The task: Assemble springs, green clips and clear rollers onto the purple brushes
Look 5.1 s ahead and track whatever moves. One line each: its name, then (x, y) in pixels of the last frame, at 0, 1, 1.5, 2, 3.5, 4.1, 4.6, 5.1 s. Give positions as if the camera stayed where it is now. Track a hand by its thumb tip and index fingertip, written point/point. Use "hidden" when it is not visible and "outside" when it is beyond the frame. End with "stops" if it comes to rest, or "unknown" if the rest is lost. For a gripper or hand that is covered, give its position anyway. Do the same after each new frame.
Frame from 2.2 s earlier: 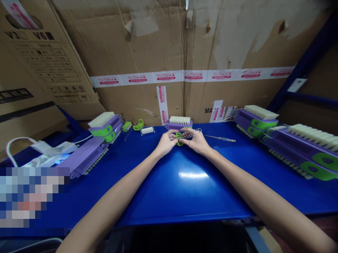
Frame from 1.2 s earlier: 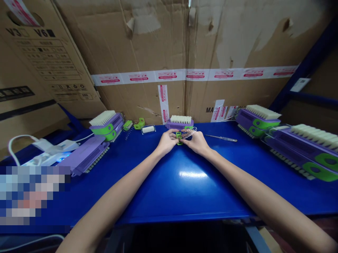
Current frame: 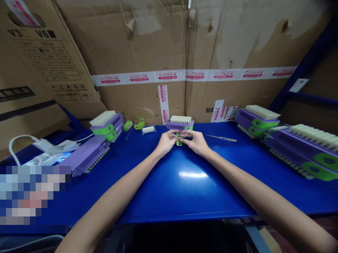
purple brush: (180, 122) (180, 122) (180, 122) (180, 122) (180, 122) (180, 122) (186, 127) (187, 129)
small green plastic insert: (180, 139) (181, 141) (181, 141) (181, 140) (175, 133) (154, 128) (152, 128) (150, 129)
metal spring: (186, 131) (186, 132) (188, 136) (186, 141) (190, 129) (163, 126) (163, 128) (164, 129)
left hand: (178, 139)/(180, 132) (182, 141)/(182, 132) (183, 143)/(183, 133) (182, 143)/(184, 133) (177, 139)/(177, 131) (158, 131)/(154, 123) (155, 130)/(151, 121) (151, 133)/(150, 123)
right hand: (180, 140)/(179, 134) (180, 140)/(179, 133) (182, 142)/(180, 133) (180, 141)/(183, 133) (178, 136)/(180, 132) (188, 136)/(191, 121) (190, 132)/(194, 125) (194, 136)/(195, 124)

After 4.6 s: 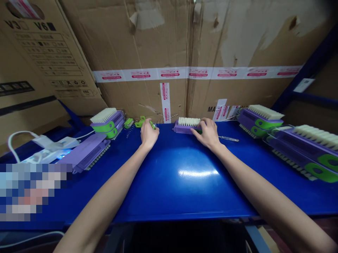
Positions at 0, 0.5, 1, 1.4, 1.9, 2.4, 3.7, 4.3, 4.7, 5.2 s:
purple brush: (188, 126) (189, 127) (190, 130) (190, 130) (185, 132) (185, 132) (184, 130) (187, 128) stops
small green plastic insert: (153, 126) (151, 127) (149, 128) (147, 128) (161, 131) (168, 132) hidden hidden hidden hidden
clear plastic roller cover: hidden hidden hidden hidden hidden hidden hidden (154, 129) (156, 129) (148, 135)
right hand: (191, 130)/(195, 123) (195, 135)/(197, 123) (196, 137)/(199, 125) (197, 137)/(199, 125) (192, 140)/(195, 128) (192, 139)/(196, 127) (191, 138)/(195, 127) (192, 135)/(199, 126) stops

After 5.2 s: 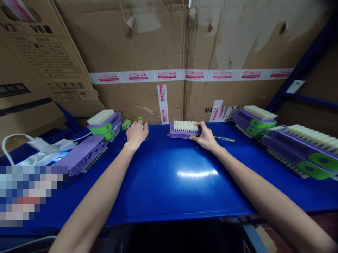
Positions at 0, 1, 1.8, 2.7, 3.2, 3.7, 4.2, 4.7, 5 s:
white roller: (154, 130) (163, 132) (166, 132) (168, 133) (167, 135) (168, 131) stops
left hand: (148, 124)/(145, 126) (165, 126)/(160, 126) (173, 142)/(167, 127) (171, 140)/(169, 128) (171, 142)/(169, 129) (172, 139)/(170, 126) stops
right hand: (190, 136)/(196, 128) (190, 140)/(192, 116) (192, 140)/(194, 116) (192, 138)/(192, 118) stops

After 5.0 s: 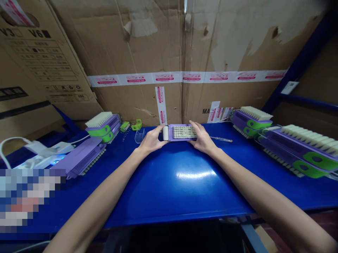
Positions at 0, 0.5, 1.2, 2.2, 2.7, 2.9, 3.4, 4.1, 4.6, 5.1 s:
white roller: (166, 133) (172, 125) (169, 127) (164, 137) (166, 134) (163, 132) (160, 130) (171, 134) (162, 130) (160, 130)
clear plastic roller cover: (139, 137) (139, 137) (155, 134) (162, 138) (164, 134) (161, 132) (159, 130) (169, 134) (160, 130) (159, 130)
left hand: (170, 140)/(167, 125) (171, 131)/(168, 117) (155, 136)/(147, 133) (166, 146)/(165, 129) (168, 140)/(165, 127) (169, 137)/(163, 124) (171, 136)/(162, 123) (172, 144)/(172, 126) (171, 131)/(163, 122) (171, 133)/(158, 121)
right hand: (190, 139)/(189, 120) (194, 135)/(195, 116) (192, 137)/(195, 117) (187, 144)/(188, 122) (190, 141)/(191, 122) (186, 141)/(189, 122) (185, 141)/(186, 123) (191, 127)/(191, 124) (187, 134)/(192, 121) (185, 135)/(191, 120)

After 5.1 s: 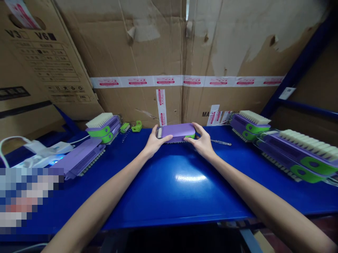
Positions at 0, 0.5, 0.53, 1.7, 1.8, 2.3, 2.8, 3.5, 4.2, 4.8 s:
purple brush: (177, 132) (177, 131) (177, 131) (175, 140) (174, 141) (160, 142) (160, 142) (160, 142) (159, 145) (90, 166)
purple brush: (80, 158) (80, 158) (80, 158) (80, 158) (80, 158) (80, 158) (107, 160) (185, 133) (183, 138) (185, 138)
left hand: (171, 135)/(158, 123) (171, 136)/(159, 120) (172, 136)/(159, 119) (163, 128)/(162, 128) (163, 127)/(160, 125) (115, 139)/(102, 135) (110, 166)/(101, 152) (187, 142)/(180, 134) (161, 144)/(157, 137) (99, 163)/(86, 157)
right hand: (184, 137)/(191, 123) (185, 139)/(191, 123) (185, 139)/(191, 122) (186, 137)/(184, 134) (186, 139)/(184, 132) (182, 144)/(177, 136) (183, 141)/(178, 133) (192, 129)/(192, 125) (193, 131)/(192, 126) (194, 130)/(194, 125)

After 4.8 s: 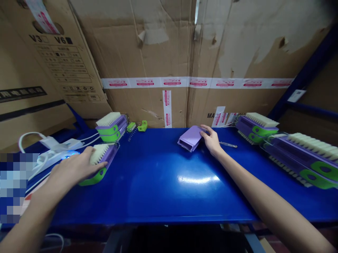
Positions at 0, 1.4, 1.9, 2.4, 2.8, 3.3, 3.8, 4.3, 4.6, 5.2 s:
purple brush: (191, 138) (184, 135) (182, 135) (182, 135) (179, 135) (178, 136) (176, 138) (177, 139) (178, 137) (182, 137)
green U-shaped clip: (143, 126) (143, 126) (144, 124) (171, 119) (200, 126) (193, 136) (189, 138) (191, 139) (192, 139) (193, 141)
left hand: (108, 159)/(95, 153) (172, 139)/(173, 128) (144, 133)/(146, 126) (166, 129)/(170, 129) (189, 139)/(190, 133) (184, 146)/(177, 132) (182, 144)/(179, 129) (186, 149)/(186, 130) (186, 149)/(184, 129) (157, 127)/(153, 123)
right hand: (200, 131)/(199, 125) (194, 132)/(197, 124) (190, 136)/(192, 126) (195, 129)/(196, 121) (199, 125)/(200, 119) (192, 131)/(193, 133) (188, 137)/(187, 129) (190, 135)/(186, 127) (189, 133)/(186, 128) (197, 130)/(196, 129)

